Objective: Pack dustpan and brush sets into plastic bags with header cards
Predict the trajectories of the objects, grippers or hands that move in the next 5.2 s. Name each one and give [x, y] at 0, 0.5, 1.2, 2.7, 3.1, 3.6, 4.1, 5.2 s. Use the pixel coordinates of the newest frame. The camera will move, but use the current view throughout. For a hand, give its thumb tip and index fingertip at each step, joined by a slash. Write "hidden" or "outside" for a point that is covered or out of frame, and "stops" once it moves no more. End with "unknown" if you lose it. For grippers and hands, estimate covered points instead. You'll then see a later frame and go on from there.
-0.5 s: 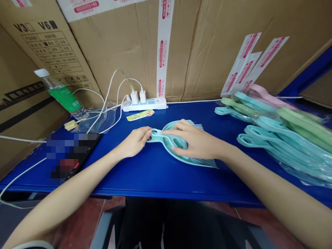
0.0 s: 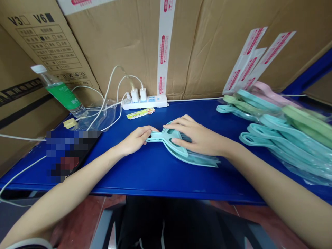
light teal dustpan: [187, 147] [185, 146] [183, 149] [174, 153] stops
light teal hand brush: [183, 142] [182, 142] [180, 145] [170, 150] stops
yellow printed header card: [141, 113] [141, 113] [141, 113] [167, 118] [174, 142] [186, 147] [187, 150] [186, 151]
left hand: [153, 131]/[160, 135] [160, 135]/[162, 137] [159, 141]/[161, 139] [140, 128]/[153, 127] [143, 132]/[157, 133] [148, 132]/[160, 133] [160, 151]/[162, 141] [158, 146]/[160, 141]
right hand: [170, 141]/[159, 129] [165, 144]/[157, 127] [167, 144]/[158, 127] [188, 113]/[176, 111] [175, 127]/[168, 121] [179, 135]/[168, 109] [184, 138]/[171, 133] [183, 158]/[174, 140]

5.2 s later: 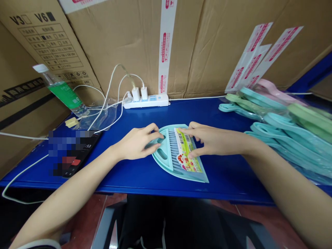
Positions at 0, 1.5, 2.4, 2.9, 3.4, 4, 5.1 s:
light teal dustpan: [177, 151] [177, 151] [177, 151] [179, 150] [182, 151] [173, 136] [179, 130]
light teal hand brush: [171, 148] [171, 148] [171, 148] [175, 148] [177, 149] [170, 133] [174, 129]
yellow printed header card: [187, 150] [189, 150] [189, 150] [192, 148] [194, 150] [186, 135] [193, 125]
clear plastic bag: [100, 116] [98, 119] [125, 107] [128, 128] [127, 131] [127, 131] [128, 135]
left hand: [159, 144]/[161, 140] [120, 121]/[119, 119] [134, 124]/[137, 120] [145, 130]/[148, 133] [160, 160]/[152, 151] [153, 135]/[153, 128] [137, 126]/[136, 131]
right hand: [184, 157]/[175, 139] [180, 144]/[173, 130] [180, 140]/[171, 131] [180, 131]/[177, 122] [179, 131]/[178, 127] [182, 119]/[186, 109] [185, 121]/[190, 96]

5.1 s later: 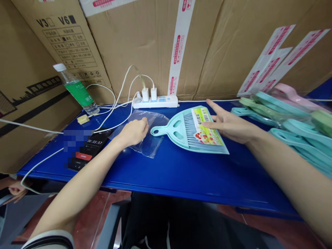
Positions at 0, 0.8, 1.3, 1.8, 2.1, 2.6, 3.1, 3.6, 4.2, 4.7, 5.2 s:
light teal dustpan: [192, 131] [189, 132] [184, 134] [185, 131] [185, 132] [185, 131] [184, 132] [183, 133] [182, 133] [171, 134] [163, 134]
light teal hand brush: [186, 130] [183, 131] [178, 133] [180, 129] [179, 130] [180, 130] [179, 130] [179, 132] [177, 132] [168, 132] [161, 132]
yellow printed header card: [205, 127] [202, 128] [197, 130] [200, 127] [198, 128] [199, 126] [198, 128] [197, 131] [194, 132] [185, 133] [179, 135]
clear plastic bag: [140, 133] [144, 136] [150, 134] [153, 130] [161, 132] [161, 132] [165, 133] [165, 134] [165, 134] [171, 137] [171, 137]
left hand: [147, 126]/[146, 130] [150, 125]/[143, 133] [162, 128]/[158, 134] [139, 119]/[135, 121] [142, 122]/[142, 124] [144, 125]/[146, 123] [142, 127]/[148, 123] [146, 129]/[145, 132] [144, 130]/[145, 134] [136, 124]/[138, 127] [130, 122]/[134, 123]
right hand: [197, 122]/[202, 98] [195, 124]/[202, 103] [190, 126]/[196, 105] [192, 122]/[199, 103] [191, 123]/[195, 105] [192, 122]/[197, 105] [191, 124]/[194, 106] [190, 127]/[195, 107] [188, 126]/[194, 111] [189, 126]/[193, 110] [188, 130]/[181, 118]

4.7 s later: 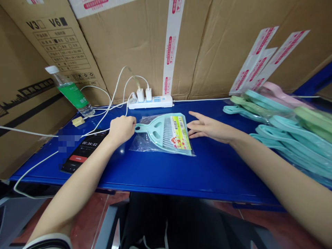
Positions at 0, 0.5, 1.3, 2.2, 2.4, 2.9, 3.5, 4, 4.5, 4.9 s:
light teal dustpan: [166, 134] [158, 134] [160, 135] [161, 134] [161, 134] [161, 134] [158, 135] stops
light teal hand brush: [163, 132] [156, 132] [158, 133] [159, 132] [159, 132] [159, 133] [155, 133] stops
yellow printed header card: [179, 133] [174, 134] [175, 135] [176, 135] [176, 135] [175, 135] [171, 136] stops
left hand: [132, 125]/[134, 128] [125, 124]/[129, 124] [128, 124]/[131, 124] [128, 125]/[131, 125] [128, 125]/[130, 125] [126, 125]/[129, 126] [123, 125]/[127, 125] stops
right hand: [183, 125]/[187, 110] [182, 129]/[175, 118] [182, 131]/[173, 126] [182, 132]/[172, 127] [182, 133]/[172, 128] [183, 133]/[172, 129] [183, 133]/[173, 129] [182, 137]/[173, 135] [180, 141]/[179, 143] [181, 141]/[178, 144]

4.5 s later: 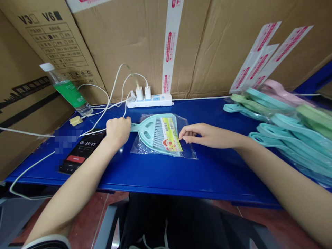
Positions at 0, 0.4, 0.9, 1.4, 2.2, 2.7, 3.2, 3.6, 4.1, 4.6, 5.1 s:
left hand: [121, 126]/[126, 125] [121, 126]/[126, 125] [121, 126]/[126, 125] [122, 126]/[126, 126] [123, 126]/[127, 126] [123, 126]/[127, 125] [123, 126]/[127, 126] [123, 126]/[127, 126] [122, 125]/[127, 126] [120, 125]/[124, 127] [168, 151]/[165, 144]
right hand: [180, 140]/[178, 143] [181, 140]/[178, 143] [181, 140]/[178, 142] [181, 139]/[177, 141] [183, 136]/[176, 140] [184, 137]/[174, 142] [183, 134]/[171, 135] [183, 134]/[170, 135] [181, 136]/[175, 128] [180, 136]/[177, 128] [186, 131]/[181, 130]

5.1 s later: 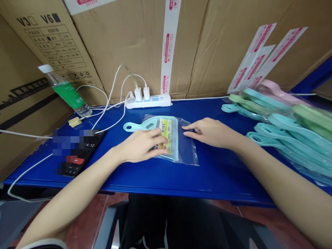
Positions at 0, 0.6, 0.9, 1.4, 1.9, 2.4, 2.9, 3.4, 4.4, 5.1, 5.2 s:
light teal dustpan: [158, 136] [161, 137] [166, 139] [169, 131] stops
light teal hand brush: [155, 130] [158, 132] [162, 134] [167, 127] stops
yellow printed header card: [165, 136] [169, 139] [171, 141] [169, 132] [170, 131] [169, 132] stops
clear plastic bag: [168, 140] [169, 143] [172, 145] [171, 138] stops
left hand: [167, 152]/[164, 145] [164, 163]/[169, 166] [161, 164]/[165, 168] [145, 139]/[148, 147] [156, 144]/[156, 145] [155, 145]/[156, 149] [154, 147]/[153, 152] [155, 148]/[151, 154] [152, 150]/[149, 154] stops
right hand: [184, 132]/[180, 130] [189, 125]/[185, 126] [193, 128]/[189, 130] [203, 139]/[205, 137] [193, 137]/[194, 139] [190, 138]/[193, 141] [192, 142]/[195, 145] [184, 142]/[186, 143] [189, 142]/[191, 145] stops

